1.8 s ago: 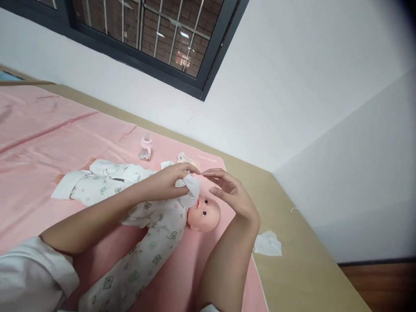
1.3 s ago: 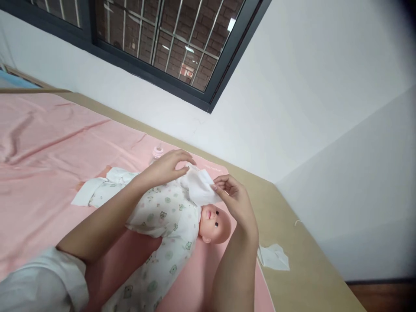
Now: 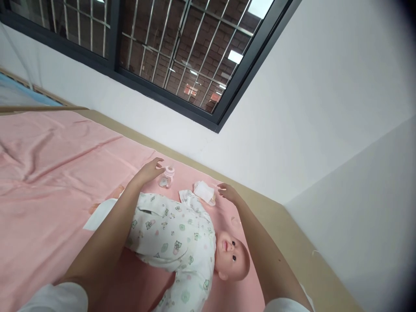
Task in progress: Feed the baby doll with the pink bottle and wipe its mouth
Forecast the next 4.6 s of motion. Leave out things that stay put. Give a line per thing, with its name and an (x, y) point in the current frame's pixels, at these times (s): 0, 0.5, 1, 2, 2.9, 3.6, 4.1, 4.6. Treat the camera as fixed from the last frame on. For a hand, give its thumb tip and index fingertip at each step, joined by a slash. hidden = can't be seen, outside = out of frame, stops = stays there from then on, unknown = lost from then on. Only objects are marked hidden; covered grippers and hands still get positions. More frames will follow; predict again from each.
pink baby bottle: (166, 178) (166, 178) (168, 175) (212, 206) (209, 214) (205, 214) (208, 214) (238, 212)
clear bottle cap: (235, 222) (235, 222) (242, 227) (281, 225) (253, 223) (249, 223) (251, 223) (262, 216)
left hand: (165, 168)/(163, 161) (165, 167)/(160, 151) (169, 181)/(167, 160) (207, 212)/(213, 185) (207, 223)/(217, 203) (203, 224)/(210, 204) (204, 222)/(213, 202) (223, 234)/(229, 223)
right hand: (220, 191)/(217, 186) (237, 215)/(238, 209) (233, 222)/(242, 218) (251, 214)/(257, 200) (226, 221)/(230, 201) (221, 222)/(226, 201) (222, 220)/(226, 201) (248, 212)/(255, 202)

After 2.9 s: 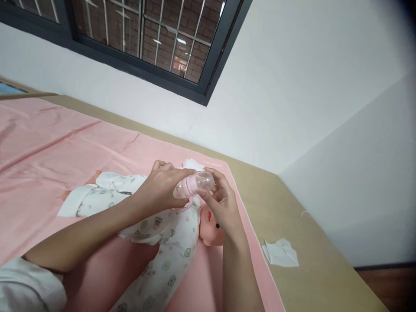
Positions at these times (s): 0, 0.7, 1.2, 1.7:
pink baby bottle: (187, 186) (182, 186) (183, 186) (224, 183)
clear bottle cap: (205, 181) (203, 184) (206, 183) (240, 180)
left hand: (184, 195)/(194, 174) (179, 196)/(187, 176) (181, 194)/(190, 173) (192, 202)/(202, 191)
right hand: (199, 190)/(206, 169) (193, 191)/(201, 170) (193, 189)/(202, 170) (233, 181)/(241, 171)

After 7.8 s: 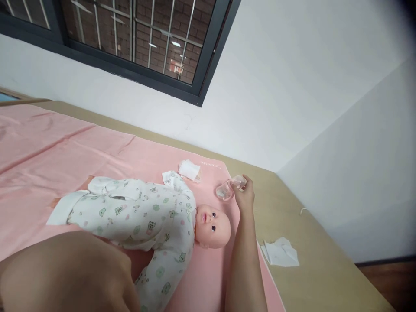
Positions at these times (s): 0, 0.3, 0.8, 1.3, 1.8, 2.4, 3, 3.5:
pink baby bottle: (228, 189) (227, 181) (181, 183) (176, 187) (176, 188) (152, 159) (150, 163) hidden
clear bottle cap: (240, 182) (246, 176) (205, 178) (194, 183) (194, 184) (239, 181) (227, 196) (226, 197)
right hand: (232, 181)/(242, 175) (237, 176)/(249, 168) (193, 182)/(206, 166) (181, 189)/(193, 169) (186, 188)/(194, 169) (232, 179)/(243, 173) (227, 191)/(232, 188) (231, 191)/(233, 189)

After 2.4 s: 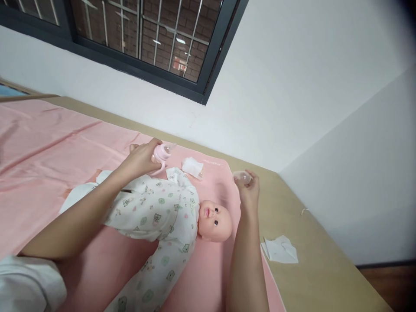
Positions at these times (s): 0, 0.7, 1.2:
clear bottle cap: (242, 179) (229, 194) (228, 195)
left hand: (161, 163)/(162, 148) (158, 166)/(151, 149) unknown
right hand: (235, 177)/(246, 171) (229, 188)/(235, 186) (233, 189)/(235, 188)

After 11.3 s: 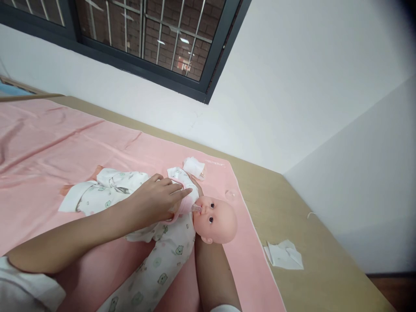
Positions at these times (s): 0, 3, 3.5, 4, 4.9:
baby doll in white printed pajamas: (159, 220) (154, 207) (155, 212) (157, 218) (157, 219)
pink baby bottle: (184, 205) (145, 157) (148, 163) stops
left hand: (170, 201)/(188, 193) (145, 164)/(139, 140) (187, 178)/(193, 175) (224, 205)/(217, 208) (235, 203)/(225, 215)
right hand: (202, 198)/(203, 201) (181, 202)/(186, 198) unknown

